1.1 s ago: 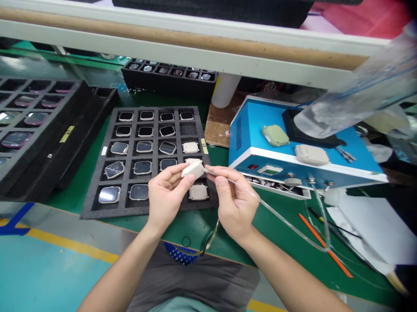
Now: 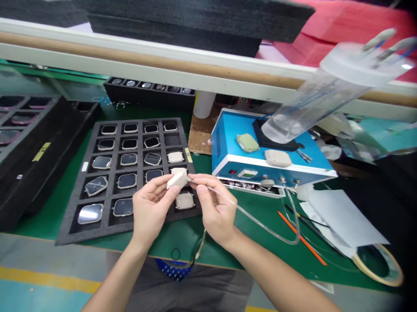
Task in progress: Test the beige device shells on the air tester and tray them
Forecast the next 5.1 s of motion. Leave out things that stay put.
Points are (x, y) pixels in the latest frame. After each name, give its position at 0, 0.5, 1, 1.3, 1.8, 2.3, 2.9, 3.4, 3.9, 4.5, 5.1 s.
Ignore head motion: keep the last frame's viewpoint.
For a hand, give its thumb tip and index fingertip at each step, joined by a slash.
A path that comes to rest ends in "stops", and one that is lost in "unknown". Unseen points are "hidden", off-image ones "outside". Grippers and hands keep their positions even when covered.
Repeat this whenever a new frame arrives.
clear air tube with nozzle: (267, 230) (268, 228) (268, 228) (269, 228) (270, 228) (271, 229) (268, 241) (275, 233) (273, 235) (267, 229) (266, 229)
beige device shell: (177, 180) (178, 180) (178, 180) (178, 180) (179, 180) (179, 180) (173, 139) stops
beige device shell: (170, 127) (170, 127) (170, 127) (170, 127) (170, 127) (170, 127) (170, 124) (170, 122) (174, 179) (179, 180) (178, 180)
left hand: (183, 186)/(175, 176) (182, 186)/(175, 176) (182, 187)/(175, 176) (182, 186)/(175, 176) (182, 186)/(175, 175) (182, 185)/(174, 175) (170, 134)/(174, 133) (175, 126)/(177, 123) (178, 184)/(171, 175) (181, 185)/(174, 182) (182, 185)/(174, 182)

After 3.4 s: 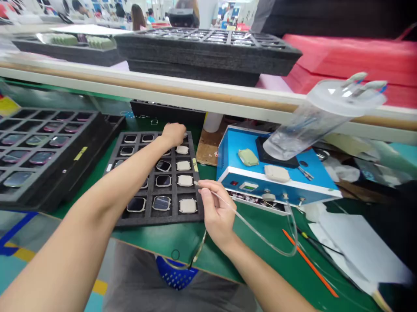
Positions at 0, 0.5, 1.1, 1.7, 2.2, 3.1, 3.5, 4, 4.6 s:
clear air tube with nozzle: (263, 240) (259, 240) (253, 233) (252, 233) (253, 233) (252, 232) (252, 232) (257, 233) (257, 233)
beige device shell: (182, 134) (178, 184) (182, 184) stops
left hand: (185, 138)/(188, 135) (182, 188)/(177, 179) (185, 189)/(179, 186) stops

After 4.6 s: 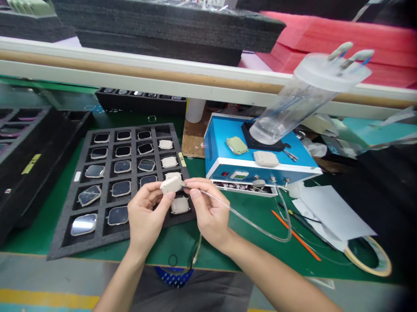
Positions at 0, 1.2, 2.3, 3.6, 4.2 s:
clear air tube with nozzle: (259, 229) (261, 228) (262, 233) (271, 237) (252, 232)
beige device shell: (171, 185) (171, 184) (162, 131) (163, 135) (163, 135)
beige device shell: hidden hidden (149, 212) (170, 191) (162, 193)
left hand: (176, 191)/(167, 186) (177, 191)/(167, 185) (163, 131)/(162, 127) (174, 190)/(164, 181) (171, 195)/(165, 186)

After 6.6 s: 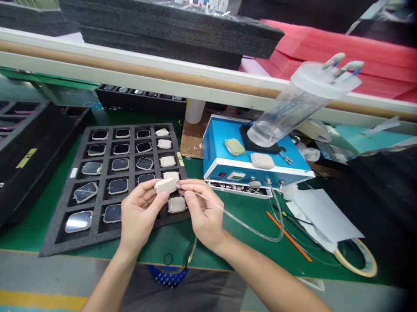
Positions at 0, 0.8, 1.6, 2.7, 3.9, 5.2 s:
clear air tube with nozzle: (253, 231) (252, 231) (252, 230) (253, 234) (258, 241) (248, 232)
beige device shell: (166, 185) (166, 186) (166, 186) (164, 189) (145, 215) hidden
beige device shell: (146, 179) (146, 179) (146, 179) (146, 179) (152, 180) (174, 190)
left hand: (171, 191)/(163, 181) (170, 192)/(162, 181) (171, 193)/(163, 182) (169, 191)/(162, 183) (149, 180)/(154, 172) (179, 197)/(176, 186)

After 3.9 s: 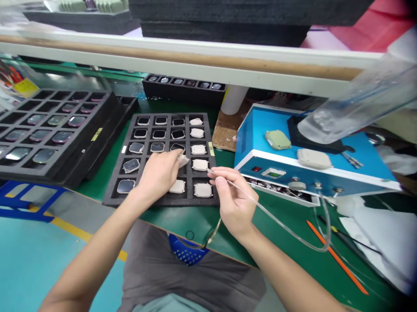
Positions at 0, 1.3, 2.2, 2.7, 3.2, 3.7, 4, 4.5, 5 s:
clear air tube with nozzle: (290, 232) (280, 219) (280, 220) (288, 223) stops
beige device shell: (183, 161) (203, 171) stops
left hand: (181, 160)/(186, 154) (207, 178)/(206, 168) (206, 178)/(205, 166) stops

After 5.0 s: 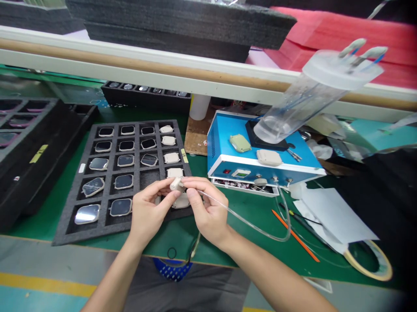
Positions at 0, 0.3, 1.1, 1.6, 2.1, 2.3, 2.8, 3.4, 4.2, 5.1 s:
beige device shell: (177, 185) (176, 185) (177, 185) (150, 175) (151, 179) stops
beige device shell: (149, 159) (149, 159) (149, 159) (149, 159) (150, 164) (160, 165) (169, 181) (173, 185) stops
left hand: (182, 191)/(177, 179) (182, 191)/(177, 179) (181, 191)/(176, 180) (148, 174)/(161, 168) (150, 163)/(154, 159) (162, 164)/(165, 158) (172, 185)/(165, 176) (180, 191)/(170, 184) stops
right hand: (190, 190)/(183, 188) (190, 190)/(182, 188) (190, 189)/(182, 188) (194, 191)/(186, 189) (192, 191)/(186, 187) (198, 189)/(190, 185) (194, 191)/(188, 187) (195, 190)/(189, 186) (194, 190)/(187, 187) (193, 188)/(186, 185)

